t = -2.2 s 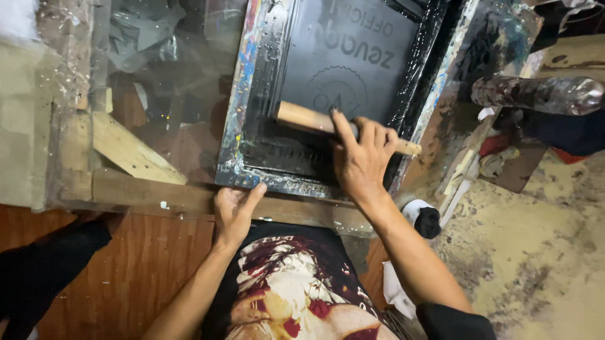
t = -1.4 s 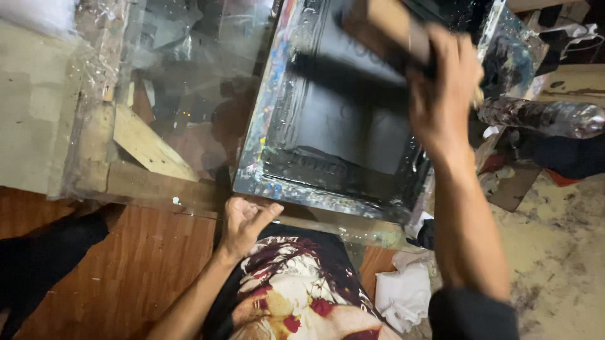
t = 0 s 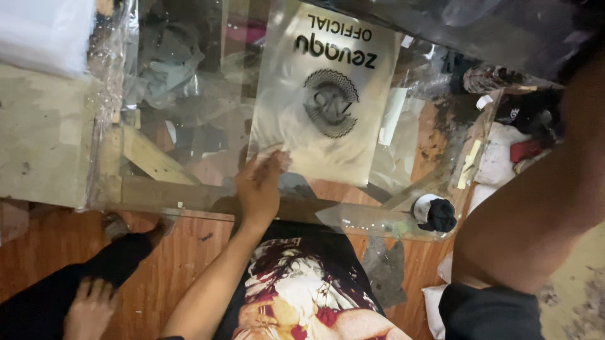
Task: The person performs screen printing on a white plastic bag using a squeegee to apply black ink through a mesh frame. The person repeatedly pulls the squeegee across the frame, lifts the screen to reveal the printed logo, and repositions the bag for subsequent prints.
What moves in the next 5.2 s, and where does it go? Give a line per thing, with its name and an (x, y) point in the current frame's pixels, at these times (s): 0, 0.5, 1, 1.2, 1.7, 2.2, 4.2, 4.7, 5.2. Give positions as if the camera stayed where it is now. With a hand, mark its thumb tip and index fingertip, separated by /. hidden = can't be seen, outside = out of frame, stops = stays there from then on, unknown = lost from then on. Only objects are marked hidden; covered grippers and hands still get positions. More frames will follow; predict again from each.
wooden squeegee: hidden hidden hidden (523, 70) (383, 41) outside outside (462, 106) hidden
paint-stained screen printing frame: hidden hidden (443, 63) (361, 61) (341, 69) (334, 69) (324, 72) (343, 44) hidden
translucent plastic bag: (323, 94) (200, 121) (138, 111) (141, 115) (141, 115) hidden hidden hidden hidden
left hand: (278, 160)/(282, 153) (128, 185)/(103, 180) (88, 212)/(15, 243) (244, 197)/(211, 160) (278, 214)/(257, 210) (274, 207)/(258, 205) (264, 184)/(243, 206) (288, 219)/(290, 158) (247, 195)/(233, 176)

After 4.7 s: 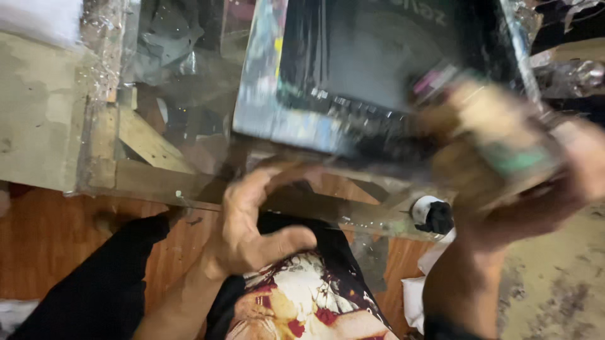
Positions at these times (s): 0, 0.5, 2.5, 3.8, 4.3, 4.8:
wooden squeegee: (496, 137) hidden outside hidden hidden hidden
paint-stained screen printing frame: (383, 61) hidden (335, 75) (491, 24) (526, 21) (523, 23)
translucent plastic bag: (332, 110) (332, 110) hidden (346, 99) (354, 103) (349, 103)
left hand: (311, 238)/(311, 171) (254, 198)/(239, 177) (267, 184)/(239, 205) (271, 157)/(266, 156) (280, 158)/(277, 155) (292, 164)/(282, 157)

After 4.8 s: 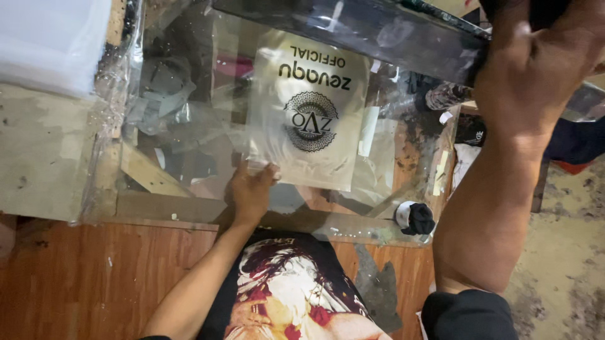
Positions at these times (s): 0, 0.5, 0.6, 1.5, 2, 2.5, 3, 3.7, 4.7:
wooden squeegee: hidden hidden hidden (505, 65) (380, 157) (355, 27) (336, 39) (324, 154) (351, 24)
paint-stained screen printing frame: (388, 28) (380, 7) (382, 3) (434, 42) (346, 79) (321, 86) (316, 98) (316, 95) (305, 96)
translucent plastic bag: (307, 109) (261, 105) (240, 115) (136, 145) (107, 111) (107, 111) (107, 111) hidden hidden
left hand: (272, 170)/(263, 166) (179, 142)/(185, 131) (142, 141)/(149, 136) (52, 191)/(48, 172) (269, 217)/(274, 196) (263, 206)/(254, 212) (262, 207)/(254, 212) (265, 191)/(260, 197) (265, 191)/(268, 201)
right hand: outside outside outside (524, 102)/(558, 74) (392, 161)/(380, 149) (354, 41)/(348, 23) (334, 55)/(331, 36) (320, 161)/(317, 143) (328, 29)/(332, 13)

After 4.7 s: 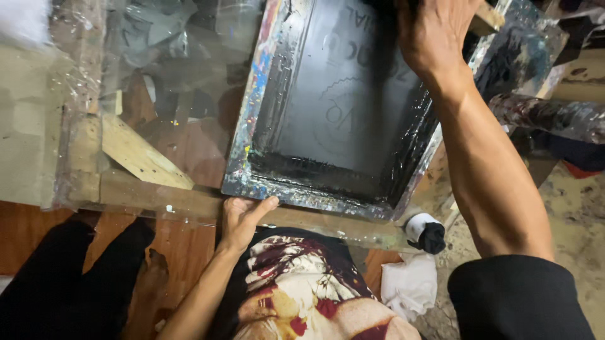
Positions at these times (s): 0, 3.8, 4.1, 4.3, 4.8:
wooden squeegee: (444, 8) hidden hidden outside (462, 251)
paint-stained screen printing frame: (345, 90) hidden outside (567, 244) (439, 160)
translucent plastic bag: hidden (374, 178) (260, 178) (212, 162) (181, 261)
left hand: (276, 205)/(277, 215) (277, 205)/(271, 199) (167, 227)/(141, 210) (122, 235)/(94, 221) (343, 292)/(313, 243)

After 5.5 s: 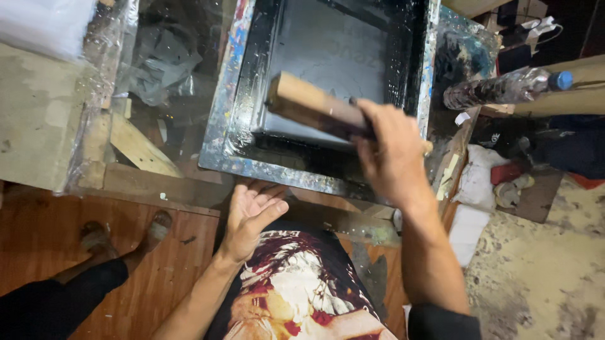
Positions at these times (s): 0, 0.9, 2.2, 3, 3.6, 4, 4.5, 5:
wooden squeegee: (345, 118) (357, 16) (339, 178) (369, 151) (373, 88) outside outside (327, 137)
paint-stained screen printing frame: (326, 76) (325, 83) (340, 73) (341, 69) (327, 72) (321, 74) (325, 79) (327, 75)
left hand: (281, 215)/(263, 191) (276, 207)/(251, 205) (267, 204)/(261, 198) (273, 202)/(274, 191) (268, 189)/(252, 201) (265, 187)/(251, 201) (268, 190)/(253, 203) (268, 188)/(259, 189)
right hand: (361, 144)/(356, 109) (367, 18)/(383, 34) (373, 196)/(359, 177) (387, 184)/(396, 170) (395, 103)/(394, 80) outside outside (332, 151)/(324, 134)

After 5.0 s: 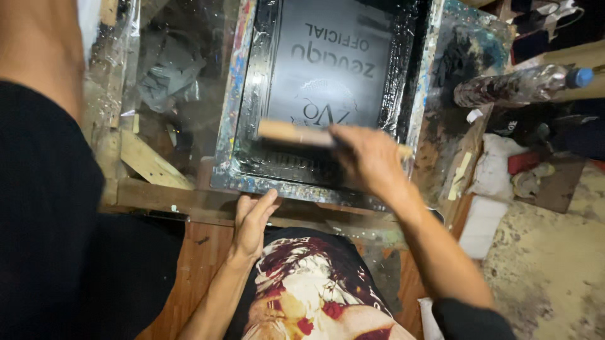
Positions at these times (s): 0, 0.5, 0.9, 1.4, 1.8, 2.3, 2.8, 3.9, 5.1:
wooden squeegee: (333, 142) (331, 179) (341, 116) outside (339, 116) (310, 181) stops
paint-stained screen printing frame: (331, 80) (323, 88) (330, 89) (312, 86) (323, 78) (336, 80) (329, 77) (316, 82) (323, 73)
plastic bottle with blue cap: (520, 86) (520, 86) (520, 86) (520, 86) (520, 86) (520, 86) (529, 75) outside (454, 23)
left hand: (275, 198)/(267, 198) (270, 190)/(273, 193) (266, 206)/(270, 199) (257, 197)/(249, 218) (278, 195)/(252, 219) (272, 186)/(277, 183) (268, 189)/(274, 188) (271, 189)/(271, 205) (270, 190)/(276, 196)
right hand: (338, 159)/(329, 143) (333, 195)/(321, 176) (338, 129)/(333, 110) (360, 9)/outside (348, 118)/(330, 106) (337, 210)/(331, 198) (517, 70)/(565, 83) outside (426, 30)/(445, 13)

